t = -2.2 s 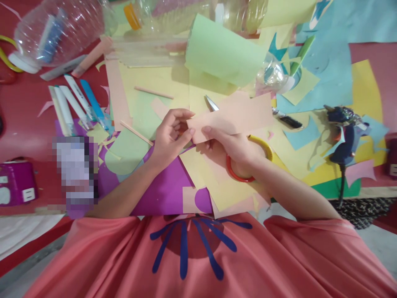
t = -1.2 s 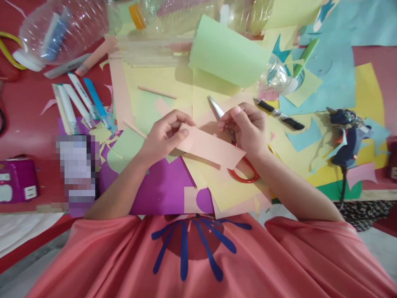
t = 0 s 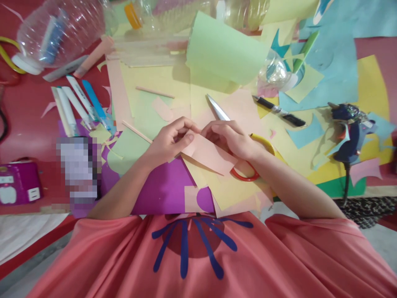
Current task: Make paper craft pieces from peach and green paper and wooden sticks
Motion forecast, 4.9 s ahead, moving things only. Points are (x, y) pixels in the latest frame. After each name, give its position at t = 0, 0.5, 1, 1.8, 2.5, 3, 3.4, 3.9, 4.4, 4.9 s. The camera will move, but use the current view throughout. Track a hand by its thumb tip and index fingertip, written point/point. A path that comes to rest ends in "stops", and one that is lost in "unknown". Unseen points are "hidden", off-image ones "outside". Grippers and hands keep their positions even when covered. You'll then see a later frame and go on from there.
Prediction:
peach paper strip: (208, 154) (206, 153) (209, 156) (207, 151) (208, 165) (207, 166) (205, 165) (202, 164) (195, 161) (197, 160)
left hand: (195, 137)/(197, 136) (193, 137)/(195, 131) (194, 135)/(197, 128) (190, 130)/(190, 122) (199, 142)/(196, 129) (198, 143)/(196, 147) (190, 140)/(190, 145) (203, 140)/(197, 150) (194, 132)/(185, 143) (199, 129)/(189, 141)
right hand: (209, 127)/(203, 143) (203, 133)/(197, 131) (201, 140)/(205, 147) (205, 134)/(210, 144) (204, 139)/(206, 146) (204, 141)/(205, 145) (209, 140)/(210, 144) (209, 141)/(209, 144) (213, 135)/(210, 135) (203, 146)/(195, 133)

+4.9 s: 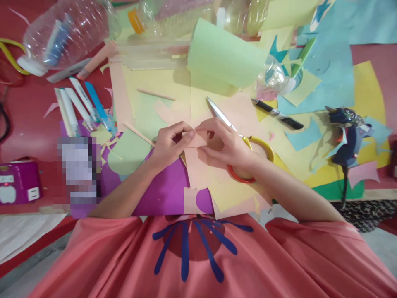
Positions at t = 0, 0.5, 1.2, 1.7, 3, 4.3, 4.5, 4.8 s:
peach paper strip: (197, 161) (197, 160) (201, 156) (195, 154) (192, 156) (195, 167) stops
scissors with red and yellow handles: (241, 141) (241, 141) (241, 141) (236, 140) (272, 139) (248, 150) stops
left hand: (199, 131)/(189, 143) (197, 134)/(193, 139) (197, 142)/(200, 138) (194, 136)/(198, 125) (191, 142)/(194, 126) (195, 155)/(204, 135) stops
right hand: (203, 147)/(195, 134) (207, 134)/(205, 136) (209, 127)/(218, 144) (225, 138)/(221, 135) (262, 153)/(270, 138) (240, 166)/(238, 147) stops

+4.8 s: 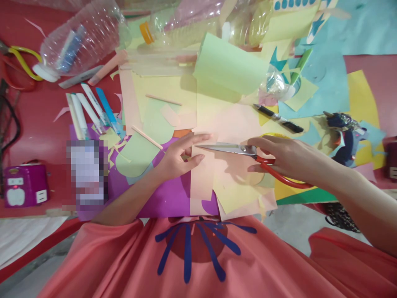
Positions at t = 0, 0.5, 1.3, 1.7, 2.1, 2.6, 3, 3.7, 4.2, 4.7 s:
peach paper strip: (202, 169) (200, 171) (199, 174) (199, 174) (197, 163) (198, 159) (196, 157) (198, 151) (196, 145) (189, 146)
scissors with red and yellow handles: (254, 152) (255, 153) (253, 157) (253, 157) (257, 147) (252, 143) stops
plastic bottle with green paper: (242, 71) (242, 71) (242, 71) (242, 71) (242, 71) (242, 71) (242, 72) (249, 89) (257, 109) (258, 116)
small peach paper piece: hidden hidden hidden hidden (195, 120) (196, 119) (215, 138) stops
left hand: (202, 158)/(211, 137) (201, 156)/(212, 138) (202, 158)/(216, 141) (203, 159)/(217, 141) (198, 144)/(196, 114) (194, 140)/(193, 117) (194, 138)/(194, 120) (191, 138)/(192, 124) (193, 136)/(183, 117) (188, 127)/(175, 128)
right hand: (248, 168)/(244, 150) (247, 166)/(246, 150) (244, 170)/(245, 153) (246, 171)/(245, 154) (249, 160)/(252, 144) (264, 147)/(259, 132) (278, 99)/(284, 84) unknown

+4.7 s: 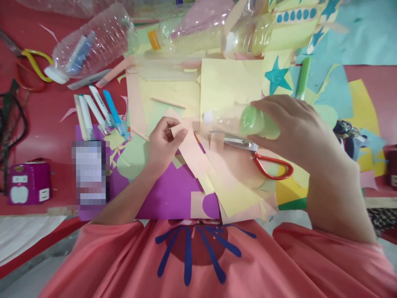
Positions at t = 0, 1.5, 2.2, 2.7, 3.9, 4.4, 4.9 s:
peach paper strip: (192, 149) (192, 138) (195, 145) (191, 144) stops
plastic bottle with green paper: (261, 122) (252, 139) (250, 139) (250, 139) (249, 142) stops
left hand: (191, 130)/(179, 131) (199, 145)/(198, 129) (202, 153)/(199, 130) (201, 152)/(198, 130) (205, 154)/(201, 133) stops
right hand: (249, 131)/(249, 109) (243, 150)/(241, 123) (240, 150)/(236, 124) (241, 150)/(237, 127) (239, 152)/(235, 132) (238, 152)/(233, 132) (209, 158)/(211, 122)

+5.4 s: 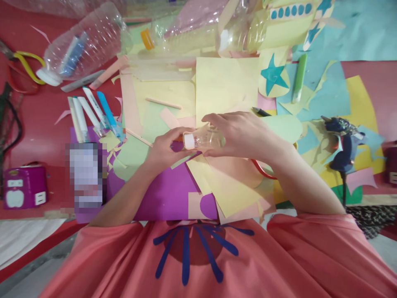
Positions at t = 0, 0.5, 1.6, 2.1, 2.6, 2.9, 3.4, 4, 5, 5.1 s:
plastic bottle with green paper: (242, 136) (243, 135) (244, 136) (246, 139) (245, 139) (247, 140) (248, 137) stops
left hand: (201, 153)/(195, 132) (201, 152)/(193, 132) (184, 137)/(193, 132) (188, 145)/(192, 141) (187, 146)/(191, 147) (185, 143)/(192, 142) (185, 141)/(194, 140) (193, 143)/(189, 142) (198, 152)/(186, 151) (198, 151)/(187, 151)
right hand: (201, 150)/(207, 126) (204, 146)/(207, 124) (208, 146)/(211, 131) (211, 154)/(211, 137) (211, 157)/(209, 139) (212, 155)/(210, 137) (215, 151)/(214, 135) (217, 153)/(215, 134) (212, 149)/(216, 134) (211, 149)/(215, 133)

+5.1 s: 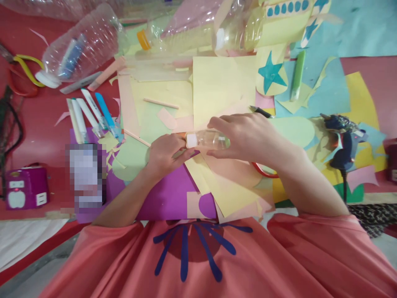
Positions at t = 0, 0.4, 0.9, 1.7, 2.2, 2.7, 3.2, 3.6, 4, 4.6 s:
peach paper strip: (187, 142) (186, 141) (187, 140) (186, 138) (186, 137) (185, 139) (186, 140) (187, 140) (187, 143) (189, 134)
left hand: (195, 151)/(185, 151) (192, 146)/(185, 150) (188, 145)/(187, 150) (194, 144)/(189, 143) (185, 141)/(186, 146) (185, 143)/(183, 151) (188, 134)/(182, 144) (187, 135)/(183, 144) (188, 134)/(177, 149) (184, 138)/(181, 134)
right hand: (209, 148)/(213, 133) (206, 146)/(213, 133) (206, 146)/(214, 132) (207, 143)/(215, 127) (208, 144)/(215, 127) (207, 146)/(214, 128) (210, 143)/(213, 131) (209, 141)/(212, 129) (209, 142)/(207, 132) (207, 144)/(203, 136)

